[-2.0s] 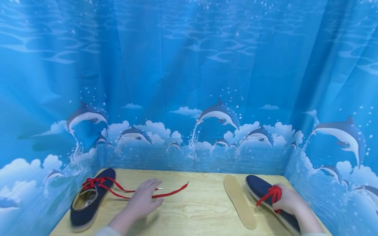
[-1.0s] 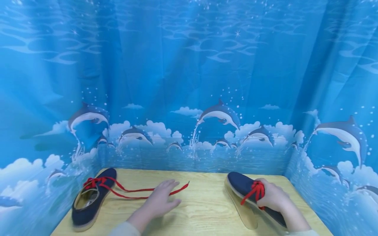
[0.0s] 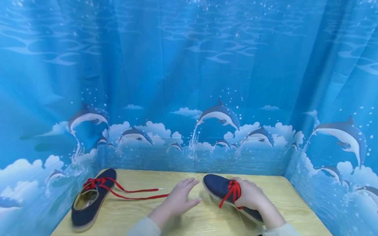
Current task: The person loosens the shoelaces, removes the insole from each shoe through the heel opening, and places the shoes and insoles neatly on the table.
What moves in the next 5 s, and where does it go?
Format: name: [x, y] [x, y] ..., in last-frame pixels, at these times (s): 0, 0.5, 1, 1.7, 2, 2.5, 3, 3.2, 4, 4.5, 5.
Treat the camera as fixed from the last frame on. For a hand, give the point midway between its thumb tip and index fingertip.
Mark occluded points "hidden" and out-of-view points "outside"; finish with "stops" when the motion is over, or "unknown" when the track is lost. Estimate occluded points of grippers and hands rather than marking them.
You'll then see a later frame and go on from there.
navy canvas shoe: [233, 196] [226, 198] [220, 200] [211, 203] [207, 207] [203, 209] stops
red shoelace: [233, 190] [225, 192] [219, 195] [210, 200] [207, 203] [203, 206] stops
left hand: [200, 190] [205, 190] [205, 195] [198, 199] [194, 204] [190, 207] [187, 208] [188, 208] [188, 207] [188, 205] [188, 202]
right hand: [233, 193] [225, 195] [219, 198] [211, 203] [206, 206] [202, 209] [199, 211] [199, 209] [215, 199] [219, 205] [220, 207]

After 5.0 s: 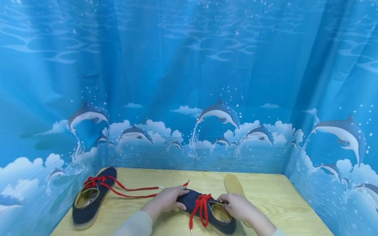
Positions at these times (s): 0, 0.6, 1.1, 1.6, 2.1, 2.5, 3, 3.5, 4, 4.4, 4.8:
left hand: [189, 200] [188, 194] [189, 192] [189, 190] [189, 191] [188, 192] [186, 194] [185, 196] [186, 196] [185, 197] [188, 199]
right hand: [220, 205] [220, 205] [218, 211] [217, 212] [216, 212] [218, 210] [217, 208] [217, 205] [218, 205] [218, 205] [212, 196]

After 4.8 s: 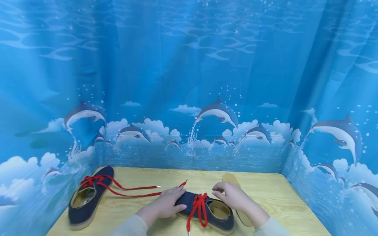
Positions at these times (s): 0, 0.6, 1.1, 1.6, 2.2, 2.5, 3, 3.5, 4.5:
red shoelace: [200, 204] [199, 205] [200, 202] [203, 197] stops
right hand: [211, 195] [199, 197] [201, 190] [210, 166] [215, 161] [213, 173] [211, 177] [198, 186] [203, 186]

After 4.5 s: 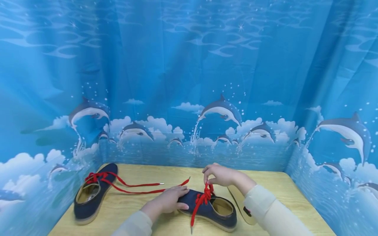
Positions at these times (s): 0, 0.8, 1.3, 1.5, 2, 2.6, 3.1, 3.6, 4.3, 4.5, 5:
red shoelace: [206, 195] [209, 191] [203, 196] [203, 196] [203, 196] [203, 196] [200, 198] [199, 198] [205, 191] [207, 188] [209, 185]
right hand: [206, 184] [214, 162] [216, 166] [214, 169] [208, 177] [201, 192] [199, 202] [201, 200] [204, 180] [207, 172] [214, 157]

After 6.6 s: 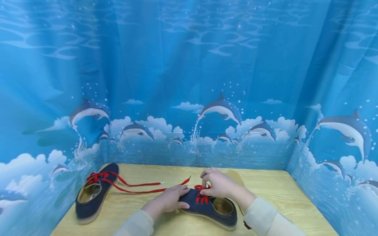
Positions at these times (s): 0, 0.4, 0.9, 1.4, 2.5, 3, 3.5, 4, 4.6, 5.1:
red shoelace: [202, 193] [204, 192] [207, 187] [209, 183] [211, 182] [210, 185] [206, 190] stops
right hand: [202, 192] [205, 186] [208, 170] [215, 154] [225, 146] [223, 161] [225, 169] [219, 176] [214, 185] [207, 195]

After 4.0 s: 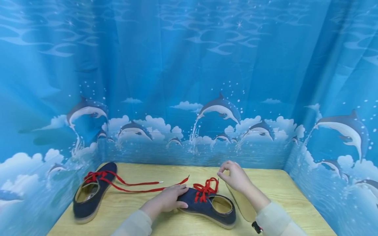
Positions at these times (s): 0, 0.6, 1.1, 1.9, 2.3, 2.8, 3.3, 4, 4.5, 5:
red shoelace: [206, 189] [206, 189] [203, 190] [202, 191] [203, 189] [206, 188] [206, 188] [207, 185] [211, 181] [211, 185]
right hand: [218, 175] [213, 184] [206, 194] [208, 191] [209, 186] [210, 185] [210, 181] [208, 169] [216, 153] [224, 167]

